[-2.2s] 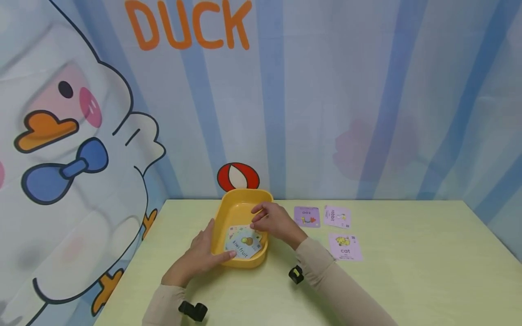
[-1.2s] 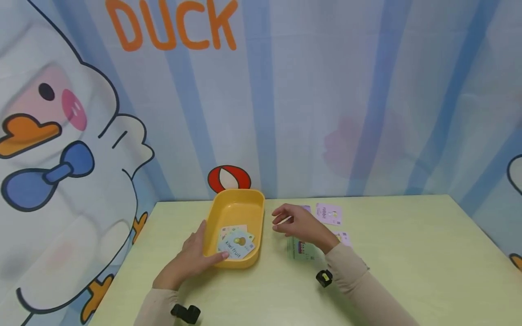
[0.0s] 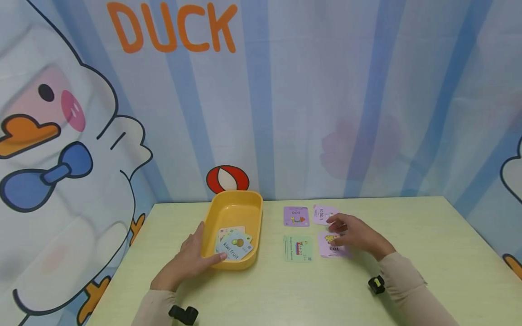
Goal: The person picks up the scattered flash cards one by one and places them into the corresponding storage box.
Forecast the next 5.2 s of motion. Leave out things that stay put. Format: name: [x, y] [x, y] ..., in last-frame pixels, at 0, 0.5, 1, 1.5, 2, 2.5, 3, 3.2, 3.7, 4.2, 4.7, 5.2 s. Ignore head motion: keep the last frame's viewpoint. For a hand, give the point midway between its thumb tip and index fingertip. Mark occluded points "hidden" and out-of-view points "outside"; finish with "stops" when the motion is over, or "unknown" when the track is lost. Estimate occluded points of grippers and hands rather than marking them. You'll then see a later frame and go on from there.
pink cat flash card: [334, 244] [334, 244] [334, 246] [336, 246] [336, 245] [336, 245] [337, 242] [339, 241] [334, 237] [328, 230] [319, 225] [308, 222]
right hand: [322, 228] [324, 236] [326, 239] [328, 239] [328, 238] [329, 236] [328, 231] [328, 230] [326, 223] [322, 218] [314, 214] [304, 212]

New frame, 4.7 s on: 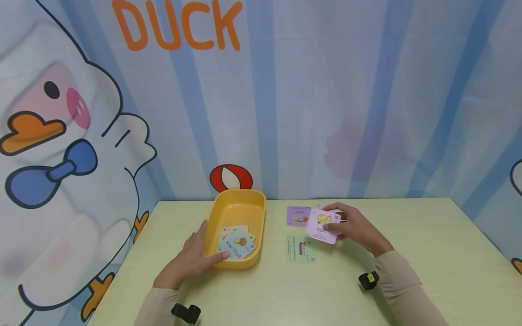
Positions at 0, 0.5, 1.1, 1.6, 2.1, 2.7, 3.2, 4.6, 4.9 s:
pink cat flash card: [323, 225] [312, 223] [295, 221] [283, 221] [275, 220] [266, 220] [260, 218] [245, 220] [244, 220]
right hand: [317, 214] [307, 212] [292, 210] [281, 209] [273, 210] [264, 209] [259, 208] [244, 210] [243, 210]

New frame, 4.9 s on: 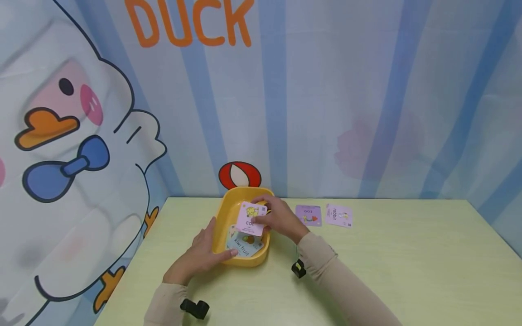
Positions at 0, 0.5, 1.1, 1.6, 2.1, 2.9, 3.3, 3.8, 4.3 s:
pink cat flash card: [252, 218] [249, 220] [249, 223] [249, 225] [249, 225] [237, 246] stops
right hand: [251, 208] [250, 211] [252, 212] [253, 212] [253, 211] [255, 210] [260, 211] [269, 212] [290, 213]

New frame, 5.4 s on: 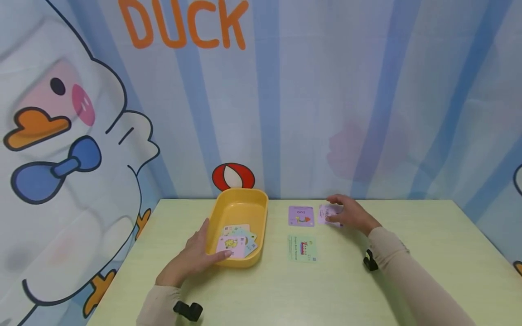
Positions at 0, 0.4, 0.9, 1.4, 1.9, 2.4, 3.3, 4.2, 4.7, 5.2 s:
pink rabbit flash card: [331, 215] [331, 215] [332, 215] [333, 215] [334, 214] [335, 217] [335, 210] [321, 208] [313, 205] [305, 206]
right hand: [321, 205] [322, 207] [326, 211] [328, 212] [329, 210] [331, 207] [332, 201] [320, 198] [312, 196] [305, 197]

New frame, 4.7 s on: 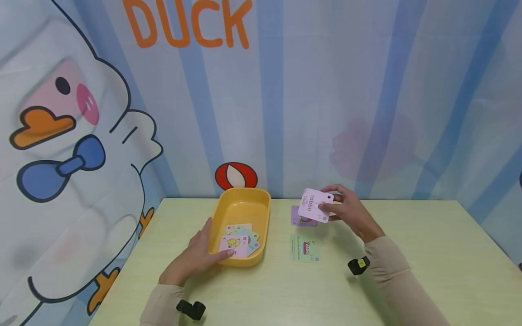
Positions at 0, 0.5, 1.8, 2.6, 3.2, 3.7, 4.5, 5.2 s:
pink rabbit flash card: [316, 205] [308, 206] [283, 209] [269, 214] [262, 218] [256, 219] [248, 220] [244, 223]
right hand: [315, 196] [308, 197] [285, 200] [270, 204] [264, 208] [259, 208] [252, 210] [248, 212]

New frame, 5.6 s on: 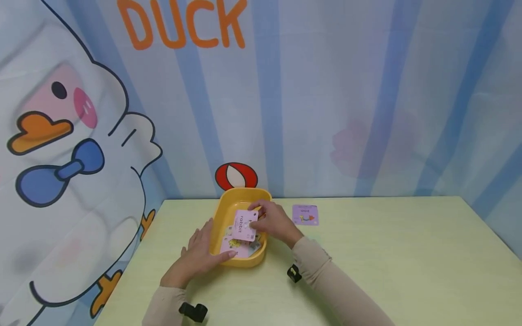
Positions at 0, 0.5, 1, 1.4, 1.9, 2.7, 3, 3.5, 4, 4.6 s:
right hand: [250, 214] [250, 214] [251, 215] [251, 214] [251, 212] [257, 213] [267, 211] [280, 217] [296, 227] [300, 235]

